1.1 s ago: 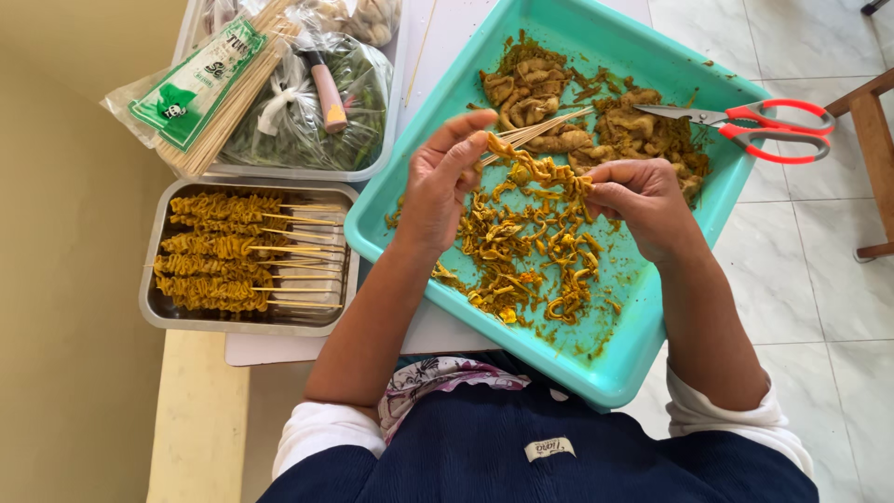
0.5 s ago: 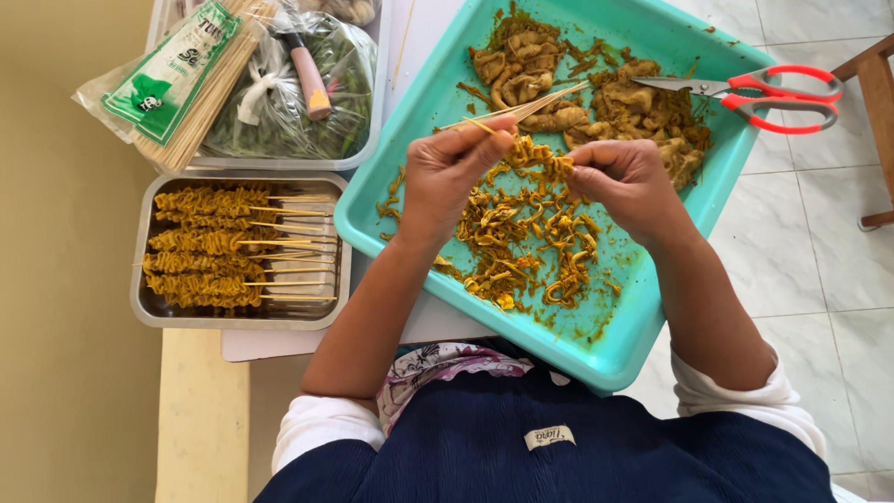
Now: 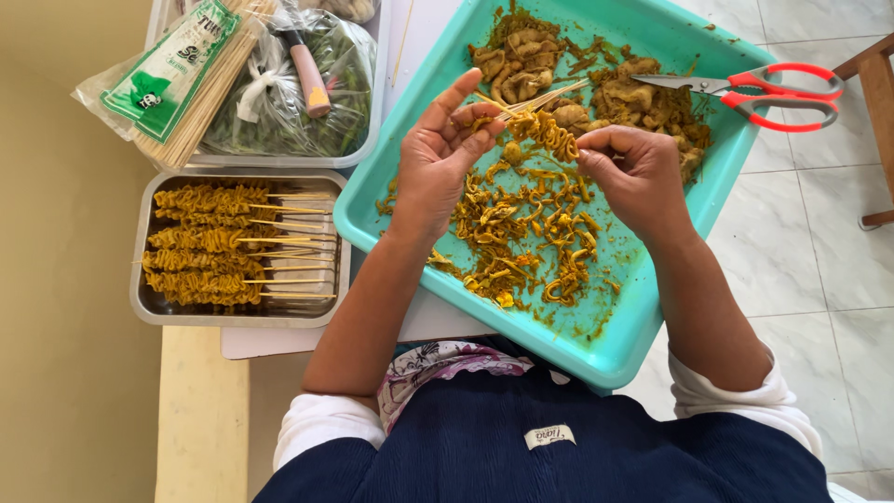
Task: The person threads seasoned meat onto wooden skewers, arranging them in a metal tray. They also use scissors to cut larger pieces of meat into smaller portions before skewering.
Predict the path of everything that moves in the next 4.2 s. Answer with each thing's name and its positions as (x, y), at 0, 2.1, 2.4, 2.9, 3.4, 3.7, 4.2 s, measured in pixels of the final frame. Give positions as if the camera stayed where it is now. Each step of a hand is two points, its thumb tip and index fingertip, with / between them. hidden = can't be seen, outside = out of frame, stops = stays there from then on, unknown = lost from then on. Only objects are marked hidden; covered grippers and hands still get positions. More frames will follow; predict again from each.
wooden skewer threaded with yellow meat: (545, 133) hidden (531, 147) (574, 140) (643, 169) (636, 185) (559, 208)
left hand: (487, 135)/(473, 77) (518, 167)/(518, 167) (493, 214)/(513, 211) (516, 226)/(513, 210) (532, 221)/(528, 216) (496, 209)/(492, 202) (480, 235)/(476, 213)

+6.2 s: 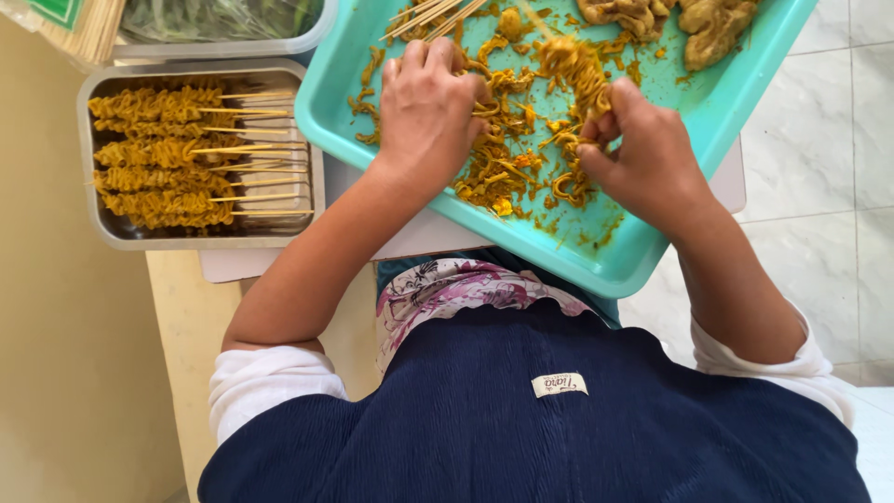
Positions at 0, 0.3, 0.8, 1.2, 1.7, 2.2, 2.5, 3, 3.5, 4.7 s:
wooden skewer threaded with yellow meat: (578, 70) (626, 41) (644, 30) (674, 40) (644, 26) (598, 51) (559, 86) (554, 125) (579, 130) (604, 110)
thin strip of seasoned meat: hidden (567, 132) (567, 128) (575, 119) (573, 123) (524, 93) (472, 58) (534, 104) (506, 98) (523, 110)
left hand: (485, 128)/(485, 103) (558, 163)/(574, 107) (545, 125)/(548, 107) (547, 150)/(552, 80) (551, 152)/(570, 117) (521, 112)/(516, 98) (476, 72)/(470, 63) (524, 112)/(528, 94) (499, 112)/(505, 75) (500, 110)/(511, 109)
right hand: (584, 147)/(611, 118) (585, 138)/(610, 102) (589, 135)/(627, 104) (592, 121)/(645, 94) (575, 135)/(620, 104) (564, 136)/(575, 114) (577, 134)/(599, 129) (543, 152)/(535, 85) (537, 133)/(533, 84) (542, 117)/(547, 96)

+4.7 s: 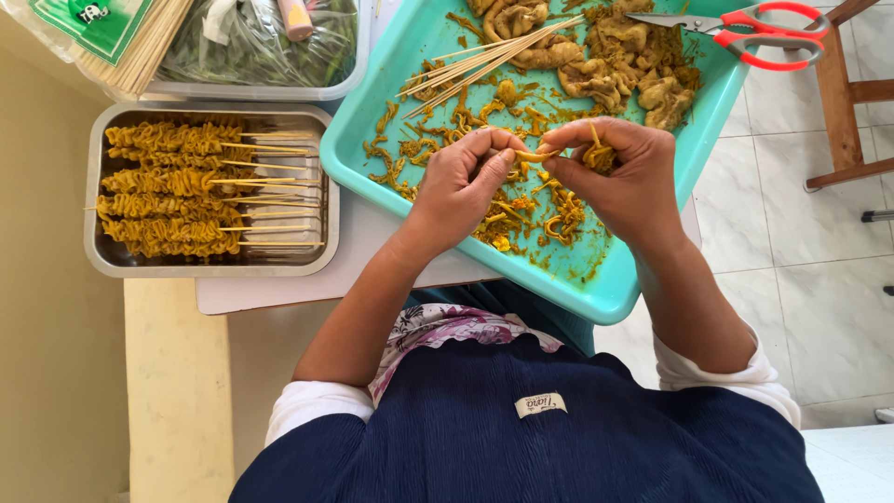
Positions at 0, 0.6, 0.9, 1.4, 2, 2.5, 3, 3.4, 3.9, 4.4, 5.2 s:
wooden skewer threaded with yellow meat: (599, 156) (586, 164) (593, 177) (596, 182) (597, 190) (601, 180) (594, 177) (594, 180) (590, 178) (594, 173) (613, 174)
thin strip of seasoned meat: (531, 155) (527, 156) (518, 151) (516, 151) (522, 155) (533, 164) (532, 179) (543, 183) (523, 174) (525, 183) (522, 189)
left hand: (510, 154)/(519, 155) (524, 152)/(518, 146) (512, 150)/(505, 150) (511, 156)/(505, 150) (516, 162)/(516, 146) (518, 177)/(528, 162) (519, 179)/(520, 169) (533, 191)/(540, 166) (514, 185)/(513, 141) (518, 194)/(521, 170) (503, 191)/(504, 183)
right hand: (547, 160)/(552, 144) (547, 165)/(540, 148) (551, 170)/(535, 144) (552, 169)/(531, 135) (554, 167)/(534, 137) (549, 169)/(543, 157) (552, 181)/(544, 171) (549, 179)/(543, 179) (545, 176)/(539, 161) (544, 184)/(542, 172) (547, 188)/(542, 183)

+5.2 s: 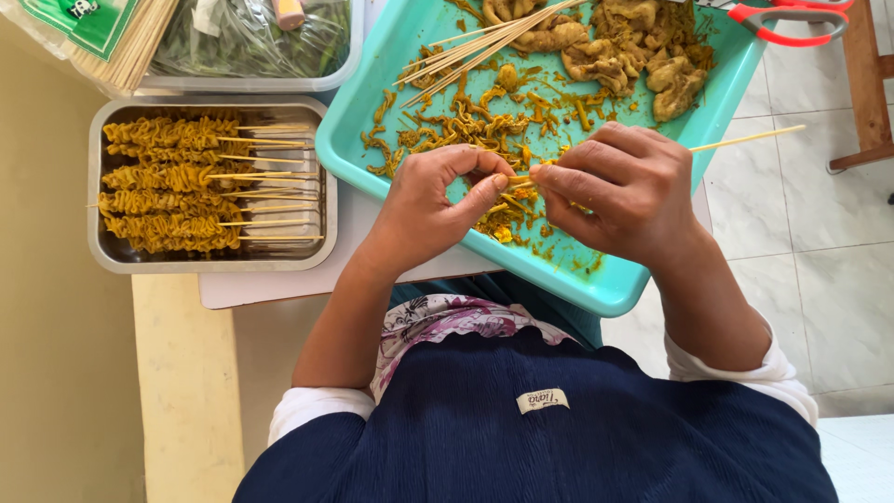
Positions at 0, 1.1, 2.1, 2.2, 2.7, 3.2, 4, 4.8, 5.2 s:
wooden skewer threaded with yellow meat: (615, 163) (607, 163) (607, 151) (618, 145) (621, 154) (584, 160) (574, 169) stops
thin strip of seasoned meat: hidden hidden hidden hidden (487, 124) (513, 165) (542, 160) (542, 160) (536, 163)
left hand: (500, 183)/(502, 174) (498, 179)/(501, 162) (532, 159)/(522, 104) (517, 160)/(510, 125) (471, 140)/(489, 120) (504, 170)/(514, 117) (516, 163)/(524, 148) (521, 182)/(512, 103) (511, 180)/(515, 114)
right hand: (546, 179)/(540, 174) (538, 166)/(537, 160) (563, 140)/(560, 134) (583, 135)/(577, 134) (589, 144)/(587, 143) (535, 176)/(555, 143) (528, 179)/(541, 158) (534, 170)/(544, 159) (531, 179)/(539, 162)

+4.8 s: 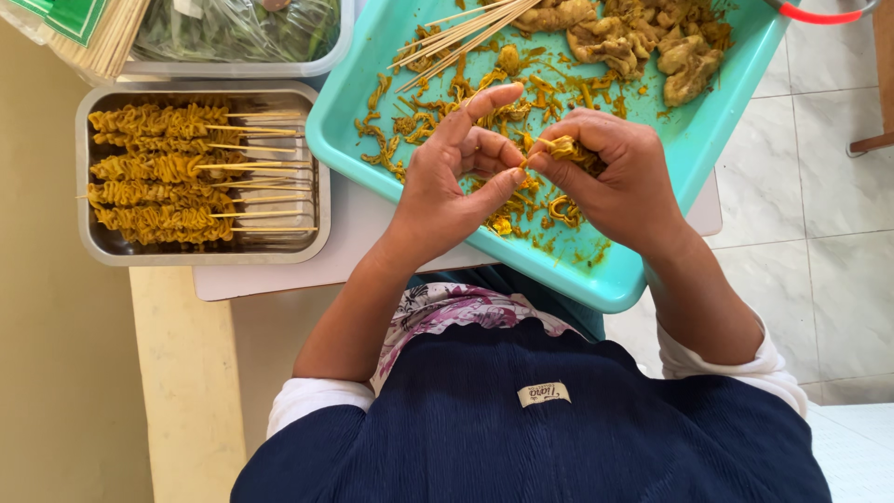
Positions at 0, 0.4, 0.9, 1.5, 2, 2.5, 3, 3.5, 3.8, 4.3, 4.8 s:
wooden skewer threaded with yellow meat: (578, 155) (575, 162) (574, 167) (576, 166) (596, 162) (602, 159) (608, 158) (597, 165) (586, 161) (596, 162) (604, 164)
thin strip of seasoned meat: (542, 151) (535, 155) (533, 163) (530, 161) (512, 150) (523, 146) (526, 149) (526, 165) (534, 161) (542, 153) (538, 170)
left hand: (520, 175)/(510, 90) (508, 172)/(513, 102) (499, 176)/(516, 122) (511, 167)/(513, 157) (504, 156)/(504, 145) (510, 158)/(507, 144) (511, 157)/(513, 139) (509, 166)/(521, 151) (523, 170)/(533, 149) (536, 164)/(524, 116) (521, 179)/(502, 98)
right hand: (533, 162)/(544, 149) (529, 171)/(538, 154) (530, 173)/(540, 158) (530, 169)/(541, 150) (544, 159)/(520, 135) (544, 145)/(542, 133) (549, 154)/(547, 145) (544, 171)/(539, 157) (539, 160)/(538, 148) (547, 159)/(548, 124) (559, 166)/(562, 162)

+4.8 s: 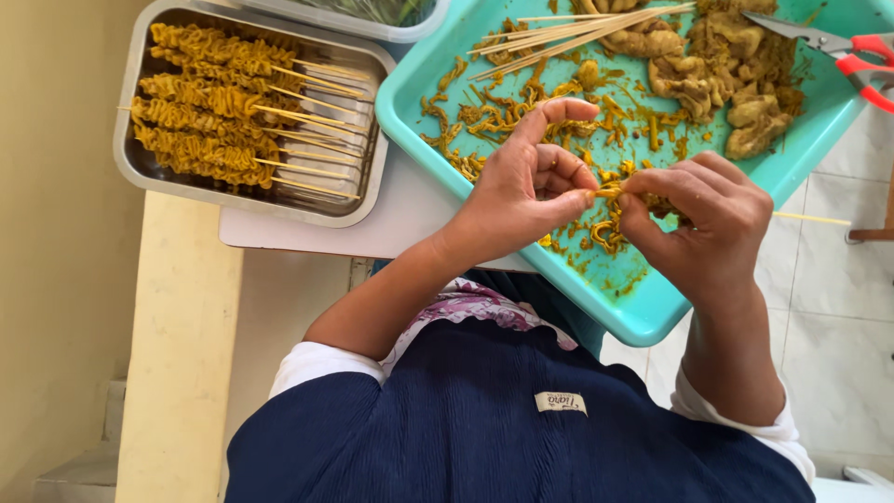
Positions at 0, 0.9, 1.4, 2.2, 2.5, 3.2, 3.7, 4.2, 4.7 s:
wooden skewer threaded with yellow meat: (677, 201) (696, 185) (692, 185) (711, 196) (692, 193) (671, 193) (660, 195) (695, 171) (692, 150)
thin strip of seasoned meat: (608, 191) (616, 169) (629, 170) (649, 172) (635, 173) hidden hidden hidden hidden
thick strip of seasoned meat: hidden hidden hidden (551, 156) (590, 160) (605, 177) (592, 182) (617, 167) (644, 112)
left hand: (590, 197)/(590, 113) (610, 176)/(612, 110) (613, 128)/(625, 85) (544, 155)/(549, 158) (577, 153)/(584, 140) (568, 176)/(618, 147) (552, 176)/(602, 146) (602, 115)/(632, 118) (635, 129)/(641, 119)
right hand: (629, 193)/(635, 190) (619, 169)/(628, 168) (646, 167)/(654, 161) (666, 175)/(673, 167) (644, 181)/(659, 164) (628, 193)/(641, 168) (607, 210)/(626, 191) (651, 168)/(678, 161) (657, 129)/(693, 133)

